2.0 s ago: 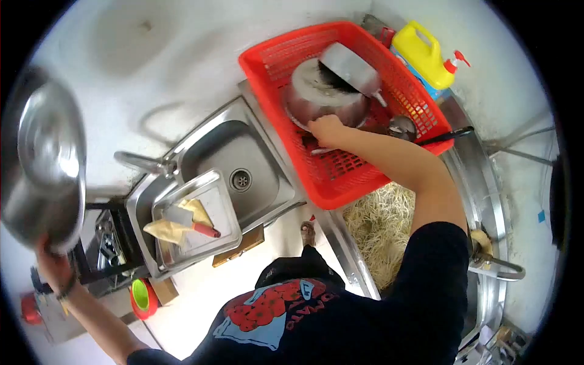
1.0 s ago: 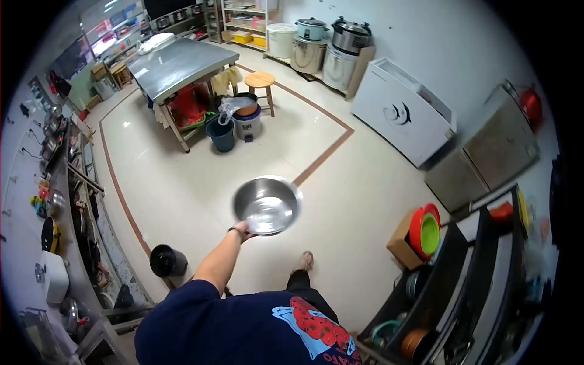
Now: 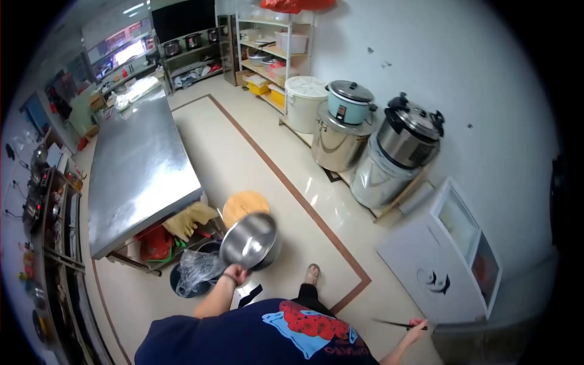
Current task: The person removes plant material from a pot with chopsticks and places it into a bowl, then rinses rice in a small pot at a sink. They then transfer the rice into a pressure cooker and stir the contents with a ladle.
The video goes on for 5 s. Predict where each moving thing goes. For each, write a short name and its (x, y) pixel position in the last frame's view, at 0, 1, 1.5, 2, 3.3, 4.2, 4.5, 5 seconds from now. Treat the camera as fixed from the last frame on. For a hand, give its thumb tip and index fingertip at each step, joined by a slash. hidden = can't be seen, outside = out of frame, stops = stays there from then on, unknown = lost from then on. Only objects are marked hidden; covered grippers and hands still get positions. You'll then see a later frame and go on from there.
large stainless steel bowl: (250, 242) (265, 78) (222, 63) (200, 59) (178, 48) stops
pair of dark chopsticks: (400, 324) (271, 63) (224, 51) (235, 41) (195, 32) stops
left hand: (240, 269)/(241, 268) (256, 88)/(258, 89) (217, 69)/(217, 71) (197, 62)/(197, 64) (181, 47)/(182, 47) stops
right hand: (425, 319)/(416, 318) (268, 60)/(269, 61) (221, 51)/(222, 53) (239, 37)/(237, 39) (193, 31)/(194, 33) stops

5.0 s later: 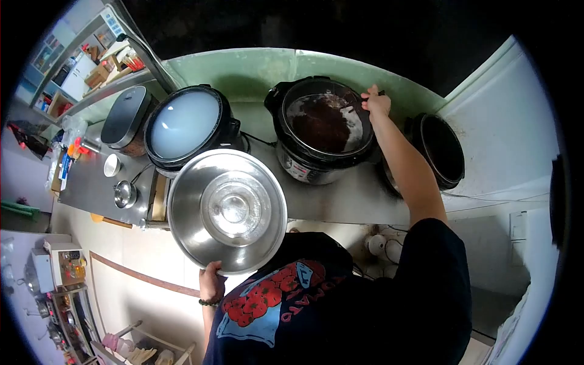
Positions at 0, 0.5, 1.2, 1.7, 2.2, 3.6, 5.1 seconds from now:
large stainless steel bowl: (227, 211) (228, 211) (231, 190) (249, 158) (277, 96) (186, 179) (255, 190)
pair of dark chopsticks: (360, 100) (358, 109) (375, 88) (413, 5) (352, 53) (353, 101) (373, 121)
clump of brown plant stems and roots: (321, 109) (322, 112) (325, 81) outside (275, 93) (195, 190) (260, 200)
left hand: (217, 265)/(219, 262) (214, 263)/(217, 260) (197, 239)/(206, 234) (202, 196)/(212, 191) (234, 136)/(247, 139) (164, 241)/(172, 236) (228, 232)/(234, 228)
right hand: (372, 86)/(367, 91) (383, 100)/(376, 99) (406, 93)/(401, 89) (453, 27)/(450, 23) (385, 36)/(374, 38) (351, 85)/(351, 94) (368, 109)/(360, 118)

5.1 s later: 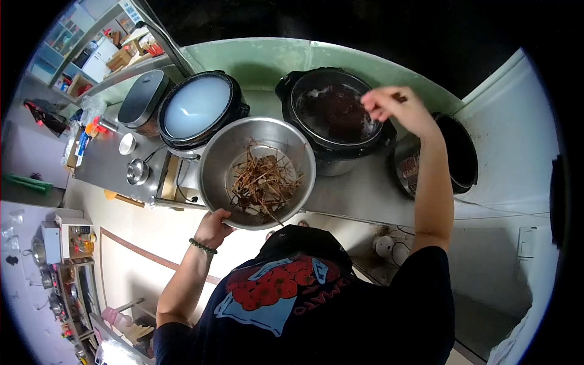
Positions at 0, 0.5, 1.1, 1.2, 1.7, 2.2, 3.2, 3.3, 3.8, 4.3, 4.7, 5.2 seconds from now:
pair of dark chopsticks: (374, 108) (344, 84) (326, 84) (307, 117) (326, 92) (341, 111) (309, 127) (338, 103) (337, 82) (353, 89) (372, 88) (337, 105)
right hand: (369, 95)/(362, 104) (347, 66)/(341, 69) (370, 66)/(353, 72) (341, 79)/(328, 95) (324, 81)/(321, 90) (338, 99)/(333, 110) (323, 103)/(316, 113) (357, 70)/(345, 84) (336, 70)/(332, 78) (350, 78)/(347, 86) (393, 83)/(387, 83) (360, 81)/(347, 93)

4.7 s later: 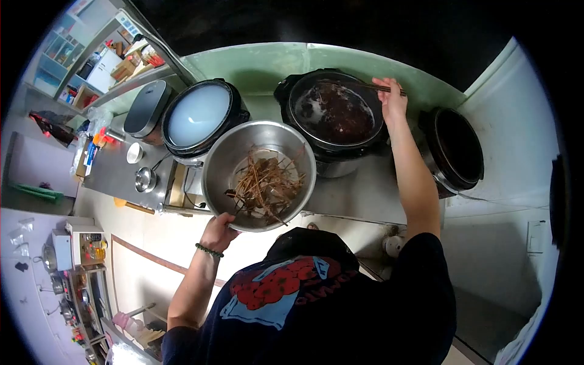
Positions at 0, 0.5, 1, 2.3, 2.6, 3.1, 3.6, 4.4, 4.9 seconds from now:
pair of dark chopsticks: (370, 87) (330, 106) (348, 79) (324, 82) (360, 101) (359, 83) (318, 134) (338, 104) (353, 79)
right hand: (391, 79)/(385, 81) (351, 80)/(340, 93) (359, 64)/(352, 68) (320, 70)/(322, 80) (350, 94)/(355, 106) (374, 71)/(364, 73) (340, 105)/(332, 113) (330, 98)/(336, 110) (379, 68)/(372, 70)

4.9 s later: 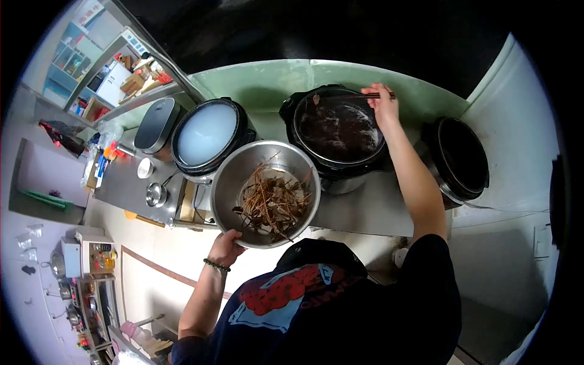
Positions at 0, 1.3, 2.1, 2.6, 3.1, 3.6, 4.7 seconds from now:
pair of dark chopsticks: (354, 96) (358, 107) (336, 123) (371, 91) (379, 100) (350, 114) (360, 123)
right hand: (379, 84)/(372, 86) (392, 98)/(378, 98) (329, 115)/(331, 127) (393, 78)/(382, 81) (380, 78)/(374, 90) (342, 108)/(350, 120) (353, 111)/(355, 126)

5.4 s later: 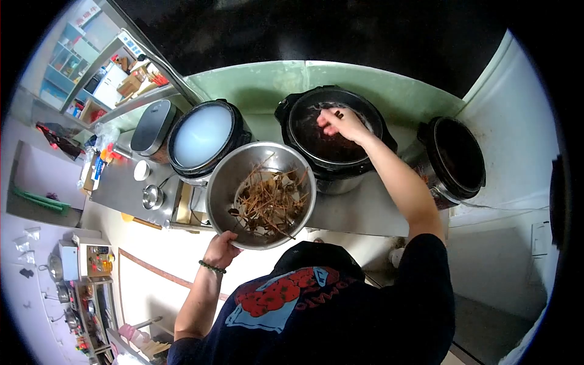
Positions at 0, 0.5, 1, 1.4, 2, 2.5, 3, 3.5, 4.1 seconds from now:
pair of dark chopsticks: (329, 122) (353, 107) (377, 114) (323, 119) (372, 117) (336, 198) (334, 131) (335, 127) (346, 110)
right hand: (327, 111)/(324, 120) (385, 96)/(374, 98) (371, 95)/(372, 109) (315, 110)/(319, 123) (379, 106)/(368, 108) (353, 177)/(340, 184) (329, 120)/(329, 132) (327, 119)/(330, 130) (382, 98)/(369, 102)

